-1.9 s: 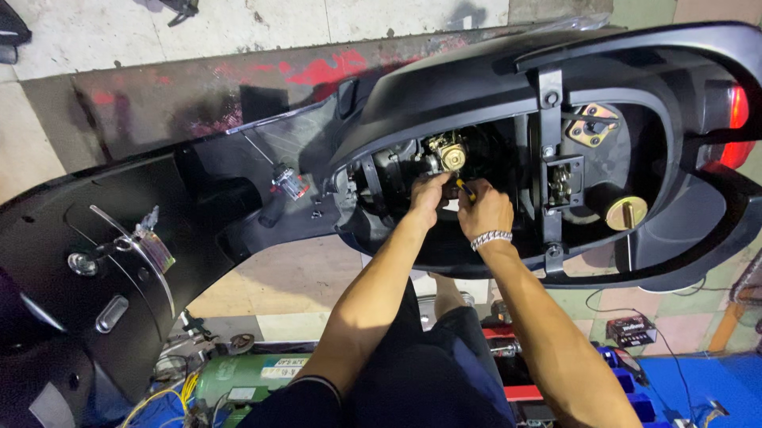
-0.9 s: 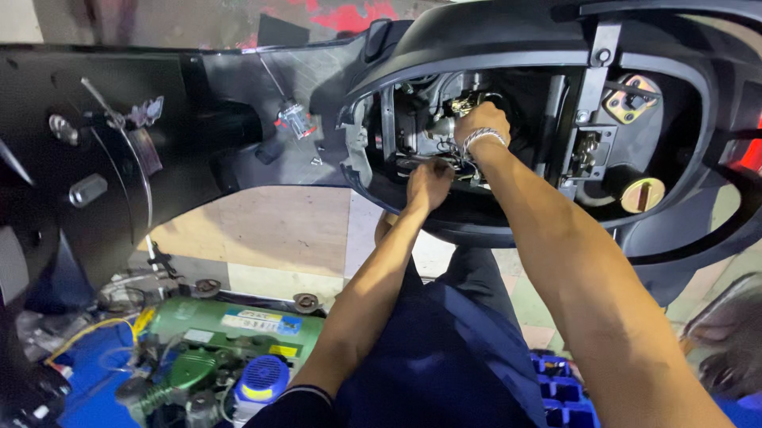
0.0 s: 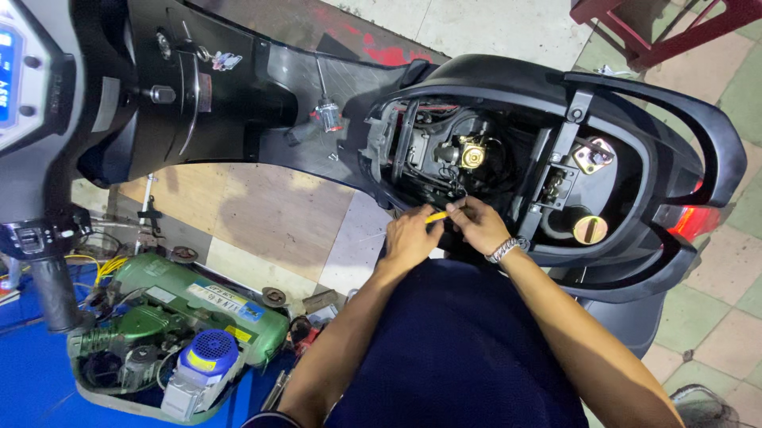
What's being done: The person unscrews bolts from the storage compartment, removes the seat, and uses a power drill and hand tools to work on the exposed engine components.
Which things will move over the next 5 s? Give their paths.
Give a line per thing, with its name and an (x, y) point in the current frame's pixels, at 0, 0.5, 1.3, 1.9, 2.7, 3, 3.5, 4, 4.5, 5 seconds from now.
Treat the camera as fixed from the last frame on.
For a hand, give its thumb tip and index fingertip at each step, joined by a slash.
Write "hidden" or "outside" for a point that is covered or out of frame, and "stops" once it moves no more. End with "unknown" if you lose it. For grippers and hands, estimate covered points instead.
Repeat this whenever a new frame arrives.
yellow-handled screwdriver: (438, 216) (387, 211) (217, 246) (45, 281) (33, 291) (38, 291) (41, 292) (40, 292) (29, 323) (270, 185)
left hand: (439, 224)/(430, 212) (416, 195)/(400, 201) (107, 207)/(13, 224) (76, 205)/(30, 211) (55, 204)/outside (58, 204)/outside (61, 205)/(22, 214) (62, 208)/(19, 215) (42, 212)/outside (273, 174)/(268, 159)
right hand: (449, 210)/(451, 214) (431, 225)/(441, 219) outside outside outside outside outside outside outside (308, 57)/(312, 51)

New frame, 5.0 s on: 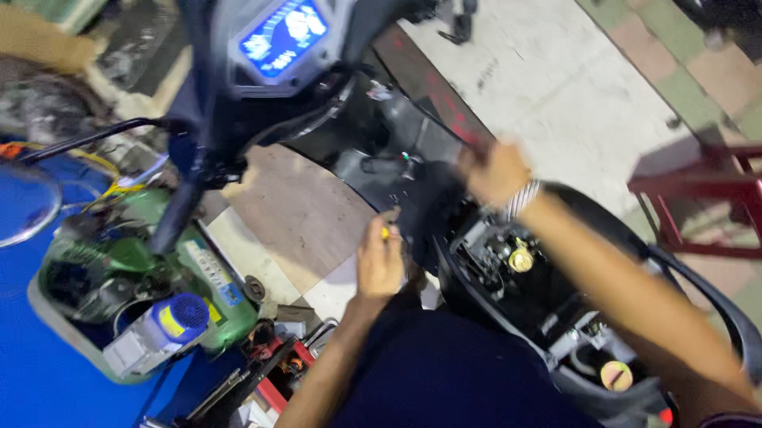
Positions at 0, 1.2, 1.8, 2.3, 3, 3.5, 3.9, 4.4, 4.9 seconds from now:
yellow-handled screwdriver: (385, 234) (550, 281) (540, 261) (517, 266) (478, 272) (160, 180) (159, 172) stops
left hand: (394, 228)/(394, 212) (477, 330)/(488, 301) (475, 330)/(487, 302) (476, 329)/(487, 301) (486, 279)/(482, 258) (162, 162)/(131, 163) (170, 160)/(147, 158) (170, 164)/(147, 165) (171, 165)/(142, 163)
right hand: (466, 153)/(466, 148) (544, 268)/(550, 274) (540, 266)/(542, 261) (545, 246)/(532, 245) (476, 275)/(477, 267) (433, 30)/outside (437, 33)/outside (437, 35)/outside (435, 30)/outside

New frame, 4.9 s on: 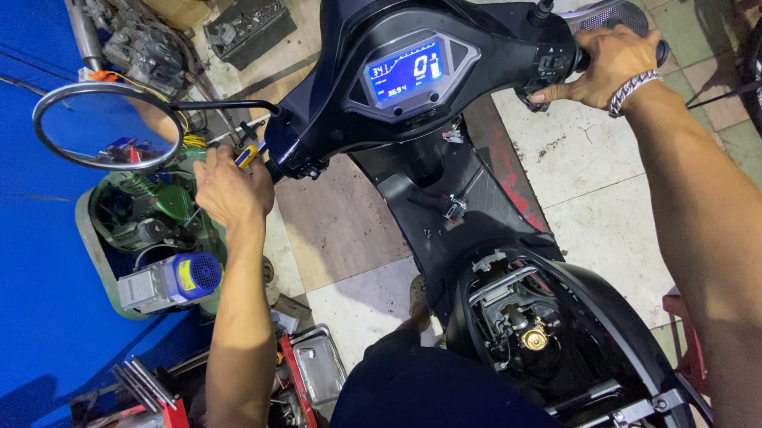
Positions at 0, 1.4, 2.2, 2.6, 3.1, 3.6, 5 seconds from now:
yellow-handled screwdriver: (242, 159) (242, 164) (242, 170) (435, 302) (561, 426) (559, 389) (551, 369)
left hand: (255, 157)/(232, 148) (255, 160)/(235, 153) (249, 165)/(228, 157) (447, 313)/(442, 295) (461, 367)/(464, 342) (495, 380)/(489, 371) (486, 376)/(479, 367)
right hand: (528, 114)/(573, 42) (558, 87)/(575, 47) (554, 111)/(598, 45) (456, 315)/(456, 302) (562, 424)/(564, 425) (565, 383)/(568, 386) (549, 369)/(552, 367)

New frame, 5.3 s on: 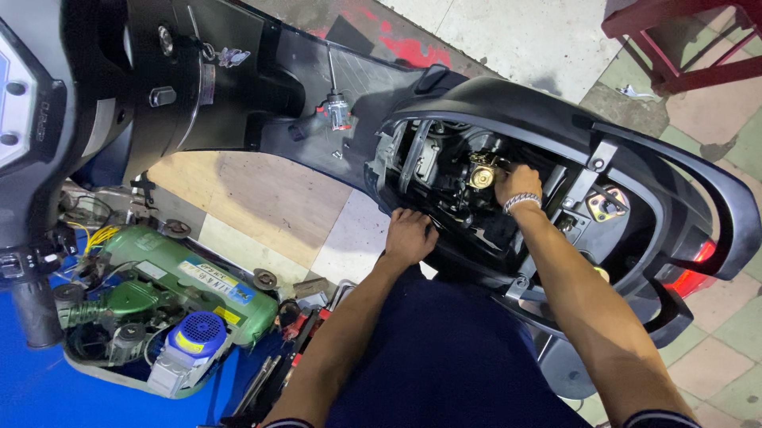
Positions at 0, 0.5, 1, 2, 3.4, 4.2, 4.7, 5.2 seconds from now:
yellow-handled screwdriver: (500, 171) (494, 166) (486, 164) (483, 164) (483, 264) (577, 412) (637, 412) hidden
left hand: (439, 226)/(431, 221) (439, 226)/(432, 219) (439, 228)/(431, 221) (441, 226)/(433, 214) (460, 266)/(460, 260) (583, 340)/(587, 314) (601, 331)/(604, 308) (475, 293)/(466, 266)
right hand: (493, 167)/(503, 168) (487, 177)/(494, 177) (493, 185)/(495, 180) (490, 182)/(492, 180) (476, 277)/(480, 271) (573, 417)/(567, 400) (618, 412)/(617, 394) (593, 285)/(584, 282)

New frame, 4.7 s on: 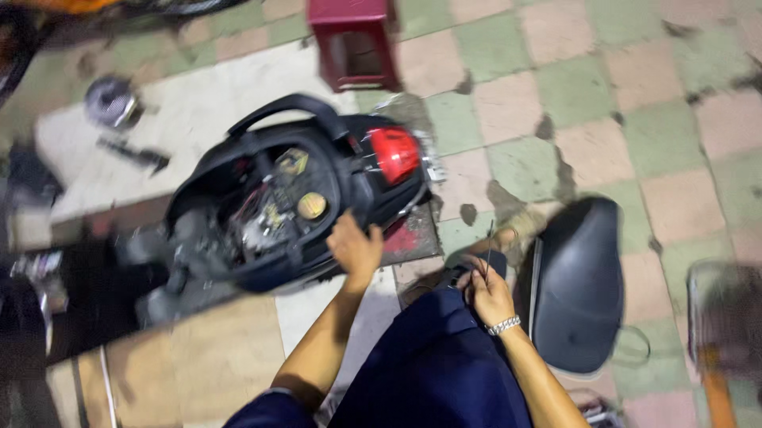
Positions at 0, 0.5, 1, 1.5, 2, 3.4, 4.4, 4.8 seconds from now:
black scooter: (196, 256) (196, 256) (186, 240) (194, 245) (153, 265) (276, 213) (461, 123) (489, 102)
left hand: (374, 221)/(348, 204) (258, 266)/(239, 253) outside outside outside (143, 357)/(134, 371) (358, 264)/(350, 270) (424, 243)/(415, 247)
right hand: (475, 272)/(466, 261) (369, 202)/(380, 208) (370, 209)/(362, 218) (373, 221)/(369, 227) (326, 271)/(323, 267) (482, 206)/(480, 214) (720, 101)/(708, 110) outside/(759, 93)

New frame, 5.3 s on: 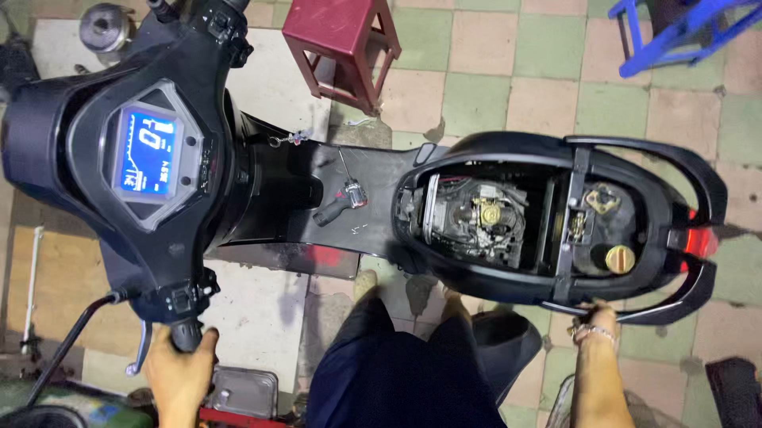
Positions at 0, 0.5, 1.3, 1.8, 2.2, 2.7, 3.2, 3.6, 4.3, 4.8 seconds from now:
yellow-handled screwdriver: hidden (635, 308) (521, 227) (514, 210) (509, 212) (508, 207) hidden hidden hidden hidden
black scooter: (391, 202) (407, 208) (396, 205) stops
left hand: (215, 334)/(193, 334) (269, 312)/(245, 305) (505, 251)/(492, 237) (499, 247)/(490, 251) (494, 252)/(486, 256) stops
right hand: (596, 290)/(585, 297) (601, 295)/(593, 307) (513, 223)/(518, 218) (508, 206)/(508, 205) (505, 212)/(507, 209) (502, 207)/(505, 206) (490, 196)/(500, 201) (493, 202)/(498, 204) (504, 217)/(509, 211) (503, 219)/(509, 211)

